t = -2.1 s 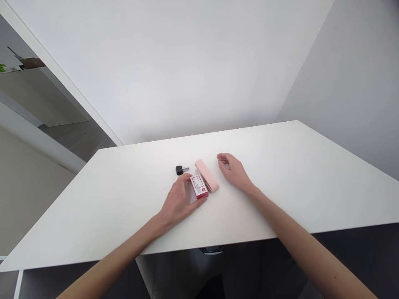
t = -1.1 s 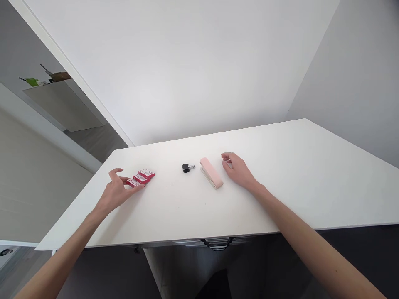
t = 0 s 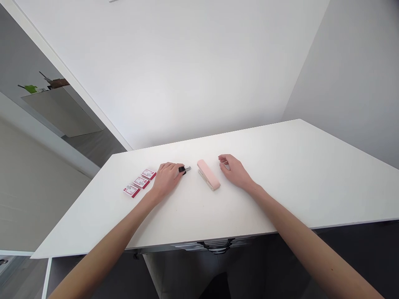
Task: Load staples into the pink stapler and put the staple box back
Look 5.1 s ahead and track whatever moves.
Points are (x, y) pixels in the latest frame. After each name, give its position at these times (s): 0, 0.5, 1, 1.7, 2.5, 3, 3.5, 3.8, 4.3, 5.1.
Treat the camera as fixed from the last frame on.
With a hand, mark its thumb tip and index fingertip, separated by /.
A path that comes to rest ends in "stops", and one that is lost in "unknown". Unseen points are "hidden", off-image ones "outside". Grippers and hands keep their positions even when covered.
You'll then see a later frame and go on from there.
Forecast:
pink stapler: (209, 174) (209, 174) (209, 174) (206, 174) (204, 174) (204, 175) (204, 176) (202, 179) (202, 179) (208, 168)
black binder clip: (183, 169) (155, 164) (151, 165) stops
left hand: (183, 171)/(184, 167) (156, 165)/(156, 155) (182, 171)/(185, 165) (198, 178)/(201, 175) (201, 182)/(202, 181) (203, 187)/(203, 182) (203, 187)/(203, 182) (200, 183)/(202, 183) (198, 181)/(199, 184) (180, 161)/(181, 167)
right hand: (222, 164)/(218, 159) (222, 164)/(218, 159) (211, 167)/(209, 166) (206, 176)/(205, 173) (201, 173)/(201, 173) (201, 173)/(196, 171) (201, 175)/(197, 171) (201, 177)/(196, 173) (200, 178)/(195, 175) (205, 168)/(205, 166)

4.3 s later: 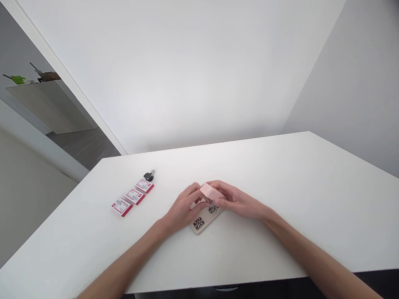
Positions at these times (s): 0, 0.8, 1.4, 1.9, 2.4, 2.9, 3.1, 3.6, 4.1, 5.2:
pink stapler: (211, 199) (217, 183) (218, 180) (217, 179) (210, 183) (205, 179) (193, 172) (169, 169) stops
red and white staple box: (145, 186) (145, 186) (145, 186) (145, 186) (145, 186) (145, 186) (145, 186) (145, 186) (145, 188) (200, 198)
silver strip of staples: hidden (188, 177) (200, 188) (208, 195) (224, 177) (229, 170) (230, 169) (234, 168) (230, 171) (228, 174)
left hand: (208, 202)/(209, 205) (186, 175)/(186, 181) (198, 183)/(196, 190) (206, 191)/(203, 197) (202, 196)/(204, 190) (210, 200)/(217, 188) (201, 192)/(206, 177) (180, 181)/(183, 173) (154, 191)/(136, 177) (203, 203)/(197, 195)
right hand: (214, 200)/(205, 195) (217, 186)/(216, 182) (216, 183)/(215, 178) (210, 200)/(208, 195) (224, 177)/(220, 183) (232, 169)/(226, 174) (232, 169)/(228, 174) (236, 167)/(232, 173) (232, 172)/(228, 178) (231, 173)/(226, 178)

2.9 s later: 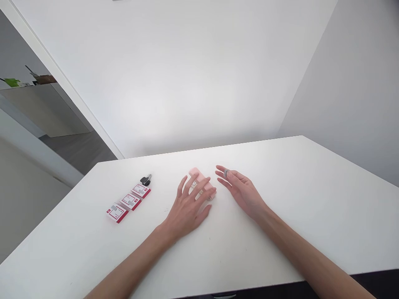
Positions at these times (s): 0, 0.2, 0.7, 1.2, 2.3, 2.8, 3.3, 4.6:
pink stapler: (203, 183) (191, 176) (166, 173) stops
red and white staple box: (141, 191) (141, 191) (141, 191) (141, 193) (199, 203) (199, 192) (199, 196) (214, 212)
silver strip of staples: (226, 174) (227, 173) (230, 172) (227, 175) (225, 178) (222, 183) (221, 187) (214, 191)
left hand: (208, 204)/(215, 192) (198, 196)/(204, 181) (178, 185)/(181, 178) (151, 195)/(133, 181) (201, 207)/(194, 199) (202, 198)/(195, 188) (204, 202)/(196, 192) (197, 200)/(200, 194)
right hand: (228, 172)/(223, 178) (229, 172)/(225, 178) (233, 171)/(229, 177) (228, 175)/(225, 181) (228, 177)/(223, 182) (225, 182)/(220, 187) (225, 186)/(219, 190) (216, 194)/(215, 194)

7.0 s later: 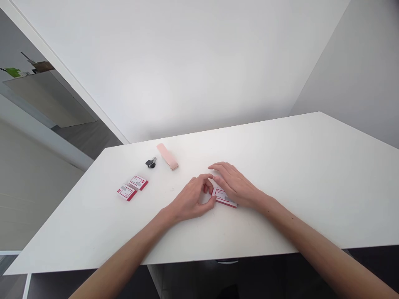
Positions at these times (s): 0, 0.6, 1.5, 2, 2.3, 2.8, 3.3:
red and white staple box: (224, 197) (224, 197) (153, 184) stops
left hand: (215, 197)/(217, 182) (222, 206)/(221, 189) (155, 188)/(141, 185) (187, 192)/(182, 199) (191, 186)/(186, 191) (194, 187)/(185, 191) (191, 189)/(186, 191)
right hand: (215, 176)/(207, 172) (217, 173)/(209, 170) (222, 165)/(216, 172) (224, 164)/(218, 175) (222, 164)/(220, 176) (225, 160)/(230, 174) (235, 162)/(253, 170)

